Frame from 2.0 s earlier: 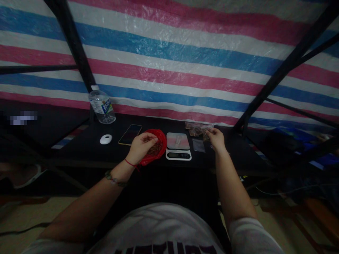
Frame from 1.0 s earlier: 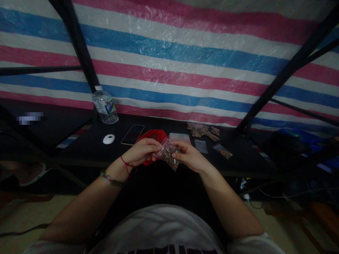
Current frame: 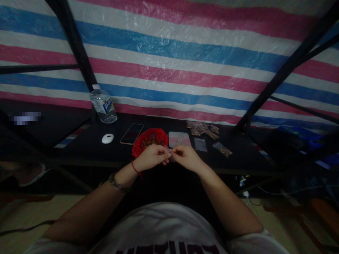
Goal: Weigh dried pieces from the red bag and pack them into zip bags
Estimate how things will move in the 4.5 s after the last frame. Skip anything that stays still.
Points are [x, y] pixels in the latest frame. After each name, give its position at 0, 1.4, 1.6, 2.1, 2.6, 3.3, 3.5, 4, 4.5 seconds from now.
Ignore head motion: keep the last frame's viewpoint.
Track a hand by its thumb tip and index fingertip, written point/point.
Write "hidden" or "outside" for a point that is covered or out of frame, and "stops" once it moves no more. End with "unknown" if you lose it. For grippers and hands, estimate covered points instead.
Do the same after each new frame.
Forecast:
small clear zip bag: [171, 155] [166, 152] [163, 140] [149, 141] [149, 139] [152, 136] [155, 134] [162, 146] [171, 151]
left hand: [172, 155]/[170, 160] [161, 144]/[161, 148] [149, 135]/[150, 139] [150, 149]/[151, 147] [152, 148]/[151, 143] [151, 135]/[152, 133] [155, 137]/[153, 135] [158, 137]/[155, 136] [165, 145]/[163, 139]
right hand: [171, 155]/[171, 159] [161, 155]/[163, 142] [158, 142]/[159, 139] [154, 145]/[157, 140] [155, 136]/[153, 136] [155, 141]/[152, 134] [155, 139]/[152, 133] [165, 144]/[166, 144] [172, 146]/[173, 147]

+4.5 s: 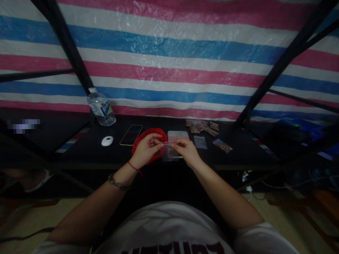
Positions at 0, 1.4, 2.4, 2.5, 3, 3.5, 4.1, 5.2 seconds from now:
small clear zip bag: [169, 150] [171, 150] [200, 141] stops
small clear zip bag: [222, 146] [222, 146] [221, 140] [221, 140] [177, 148] [164, 150] [171, 157] [169, 158]
left hand: [164, 145]/[162, 138] [166, 147]/[163, 143] [162, 144]/[162, 143] [162, 144]/[162, 144] [170, 151]/[170, 152] [168, 149]/[168, 152] [174, 157]/[169, 159] [162, 160]/[160, 165]

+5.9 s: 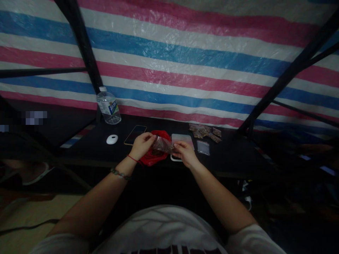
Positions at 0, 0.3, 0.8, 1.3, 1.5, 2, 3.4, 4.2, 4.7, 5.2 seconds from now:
small clear zip bag: [163, 145] [163, 140] [159, 136] [157, 136] [158, 135] [156, 135] [172, 157] [173, 160] [186, 143] [202, 146]
left hand: [156, 137]/[155, 140] [155, 138]/[156, 135] [154, 141]/[154, 141] [151, 139]/[153, 139] [152, 139]/[153, 139] [150, 137]/[151, 137] [172, 153]/[172, 152] [172, 152]/[170, 152] [170, 147]/[170, 146] [166, 143]/[165, 142]
right hand: [174, 144]/[174, 144] [170, 135]/[168, 135] [159, 129]/[156, 131] [156, 128]/[154, 129] [157, 127]/[154, 128] [158, 129]/[155, 128] [173, 154]/[173, 154] [178, 152]/[178, 154] [193, 140]/[192, 142] [206, 135]/[210, 134]

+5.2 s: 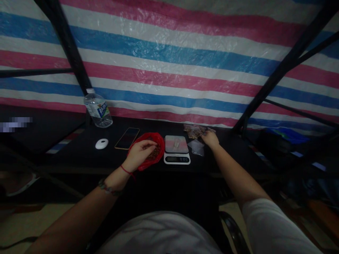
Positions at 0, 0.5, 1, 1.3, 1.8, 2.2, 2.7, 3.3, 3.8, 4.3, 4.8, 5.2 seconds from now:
small clear zip bag: [200, 131] [196, 127] [158, 149] [151, 149] [161, 156] [162, 162] [162, 161] [153, 152] [151, 143] [146, 140] [147, 138] [148, 136]
left hand: [157, 147]/[157, 145] [156, 146]/[157, 146] [153, 146]/[152, 150] [152, 144]/[150, 149] [162, 157]/[159, 160] [164, 160]/[160, 164] [157, 161]/[154, 165] [148, 143]/[146, 147] [150, 152]/[149, 134] [148, 150]/[144, 139] [148, 148]/[144, 138] [149, 146]/[143, 134]
right hand: [200, 136]/[204, 135] [198, 128]/[200, 125] [167, 151]/[161, 142] [169, 150]/[165, 143] [155, 165]/[164, 165] [163, 163]/[163, 169] [168, 159]/[172, 165] [162, 155]/[161, 151] [158, 137]/[156, 136] [149, 136]/[148, 128] [153, 133]/[149, 130] [158, 135]/[156, 128]

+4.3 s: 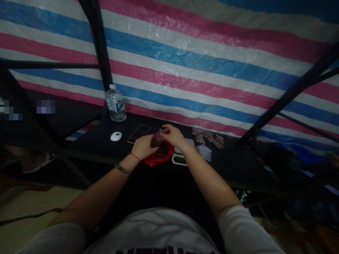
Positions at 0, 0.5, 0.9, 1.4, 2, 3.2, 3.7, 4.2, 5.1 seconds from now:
small clear zip bag: [158, 138] [159, 136] [161, 134] [170, 149] [177, 164] [209, 143] [205, 151] stops
small clear zip bag: [200, 139] [200, 139] [200, 139] [200, 139] [200, 139] hidden [200, 139] [194, 143] [173, 157]
left hand: [158, 147]/[156, 137] [160, 145]/[156, 136] [161, 143]/[156, 132] [168, 145]/[168, 141] [176, 157]/[177, 153] [169, 147]/[169, 142] [171, 151]/[171, 151] [170, 147]/[170, 146] [177, 160]/[172, 162]
right hand: [162, 134]/[161, 127] [166, 132]/[163, 129] [171, 134]/[169, 127] [177, 148]/[177, 142] [176, 156]/[175, 156] [213, 139]/[210, 140] [199, 138]/[203, 137] unknown

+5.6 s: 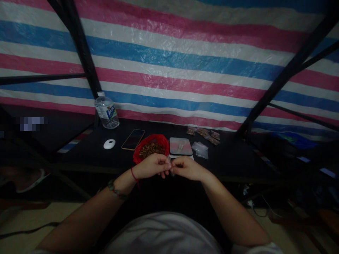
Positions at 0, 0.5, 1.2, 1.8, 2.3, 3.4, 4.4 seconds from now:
small clear zip bag: [171, 168] [170, 162] [170, 161] [164, 154] [162, 153] [157, 145] [157, 146]
left hand: [173, 167]/[169, 171] [165, 165]/[163, 169] [171, 173]/[172, 153] [168, 158]/[167, 149] [168, 158]/[167, 144] [158, 154]/[157, 140] [161, 154]/[157, 140]
right hand: [171, 170]/[172, 175] [176, 163]/[176, 167] [171, 166]/[168, 159] [163, 171]/[164, 150] [158, 170]/[159, 153] [159, 142]/[155, 136] [160, 138]/[153, 135]

